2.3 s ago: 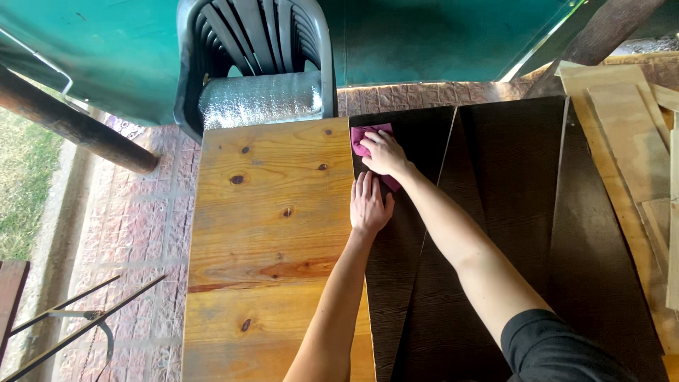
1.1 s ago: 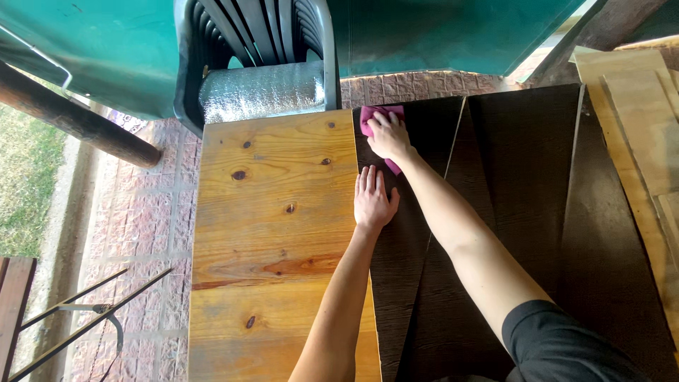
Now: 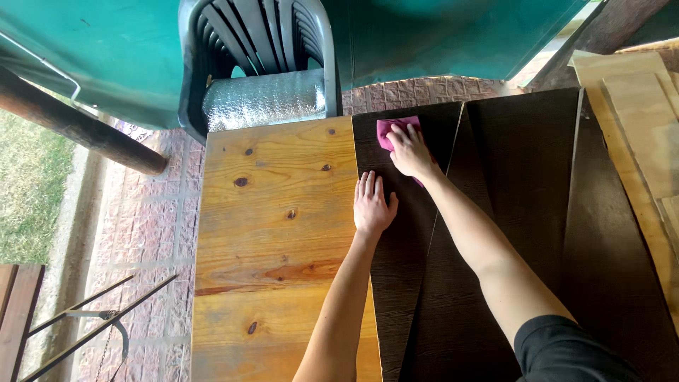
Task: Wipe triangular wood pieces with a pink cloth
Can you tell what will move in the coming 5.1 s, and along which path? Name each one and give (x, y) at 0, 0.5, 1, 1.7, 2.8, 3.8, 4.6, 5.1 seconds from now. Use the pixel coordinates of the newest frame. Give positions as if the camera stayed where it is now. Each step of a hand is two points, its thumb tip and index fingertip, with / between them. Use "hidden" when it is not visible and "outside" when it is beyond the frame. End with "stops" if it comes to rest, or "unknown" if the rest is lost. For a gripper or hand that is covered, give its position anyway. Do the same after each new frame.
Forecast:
pink cloth: (399, 136) (393, 133) (399, 128) (407, 127) (409, 131) (428, 137) (431, 128) (430, 128)
left hand: (393, 193)/(380, 177) (391, 193)/(379, 177) (390, 193)/(378, 178) (391, 193)/(379, 177) (390, 194)/(377, 171) (404, 176)/(388, 160) stops
right hand: (394, 151)/(387, 134) (390, 149)/(379, 133) (395, 144)/(386, 128) (399, 142)/(392, 125) (397, 139)/(394, 123) (411, 140)/(416, 123) (416, 128)/(419, 114) (414, 131)/(418, 113)

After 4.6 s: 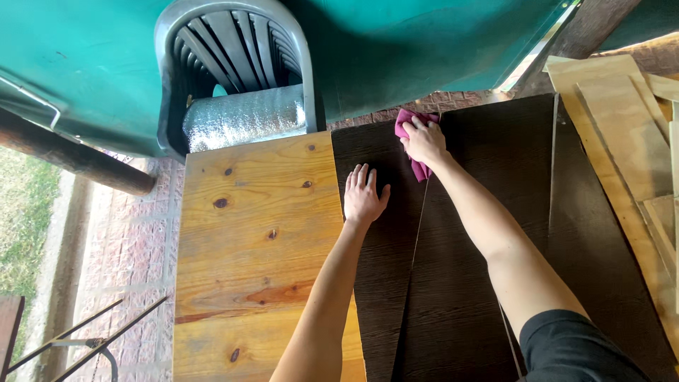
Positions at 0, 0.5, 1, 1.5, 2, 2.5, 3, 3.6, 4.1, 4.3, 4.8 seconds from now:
pink cloth: (416, 138) (415, 138) (416, 127) (419, 128) (409, 140) (392, 176) (391, 211) (394, 252) (391, 283) (390, 296) (399, 314)
left hand: (389, 185)/(374, 169) (388, 184)/(373, 169) (388, 183)/(373, 168) (388, 183)/(374, 169) (391, 185)/(376, 170) (393, 210)/(388, 198) (382, 244)/(371, 227) (388, 280)/(376, 259) (384, 311)/(375, 287) (378, 321)/(368, 295) (374, 340)/(363, 313)
right hand: (401, 138)/(403, 124) (399, 141)/(402, 124) (397, 128)/(403, 111) (401, 131)/(406, 111) (402, 155)/(395, 137) (394, 193)/(380, 178) (397, 228)/(381, 215) (398, 269)/(382, 255) (399, 302)/(382, 288) (400, 312)/(383, 298) (408, 334)/(391, 318)

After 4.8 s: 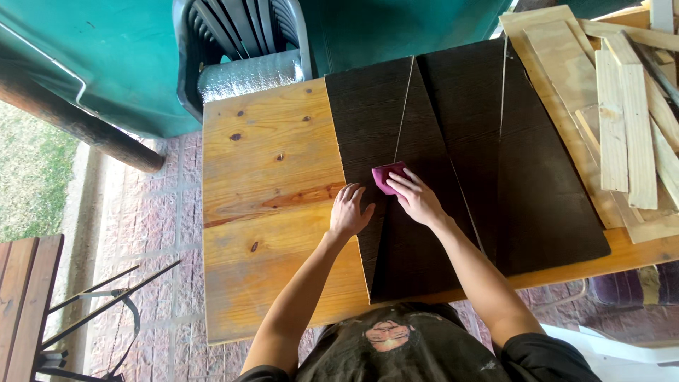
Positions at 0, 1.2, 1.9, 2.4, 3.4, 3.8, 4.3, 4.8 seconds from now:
pink cloth: (392, 178) (432, 196) (457, 193) (542, 176) (670, 174) (654, 180) (665, 179) outside
left hand: (374, 205)/(364, 187) (414, 224)/(398, 208) (421, 225)/(408, 208) (489, 207)/(475, 189) (612, 200)/(606, 178) (607, 204)/(604, 184) (607, 207)/(601, 185) (578, 202)/(567, 181)
right hand: (399, 194)/(386, 181) (440, 211)/(426, 199) (463, 210)/(451, 195) (542, 196)/(535, 178) (654, 194)/(659, 175) (625, 201)/(641, 182) (633, 200)/(648, 183) (613, 194)/(621, 182)

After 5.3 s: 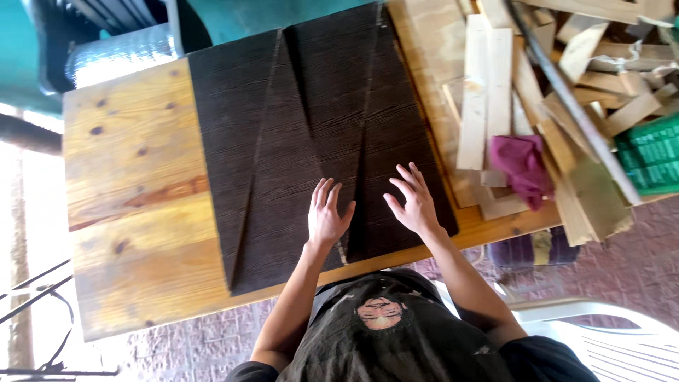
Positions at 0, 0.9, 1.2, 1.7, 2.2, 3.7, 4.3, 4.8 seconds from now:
left hand: (355, 201)/(341, 184) (288, 239)/(274, 223) (292, 233)/(276, 217) (293, 232)/(275, 219) (287, 234)/(268, 222) (250, 238)/(232, 220) (259, 240)/(236, 215) (247, 239)/(228, 216)
right hand: (385, 194)/(389, 180) (313, 229)/(318, 209) (314, 224)/(319, 205) (316, 224)/(319, 204) (296, 233)/(296, 213) (264, 231)/(271, 210) (254, 224)/(260, 206) (255, 179)/(265, 179)

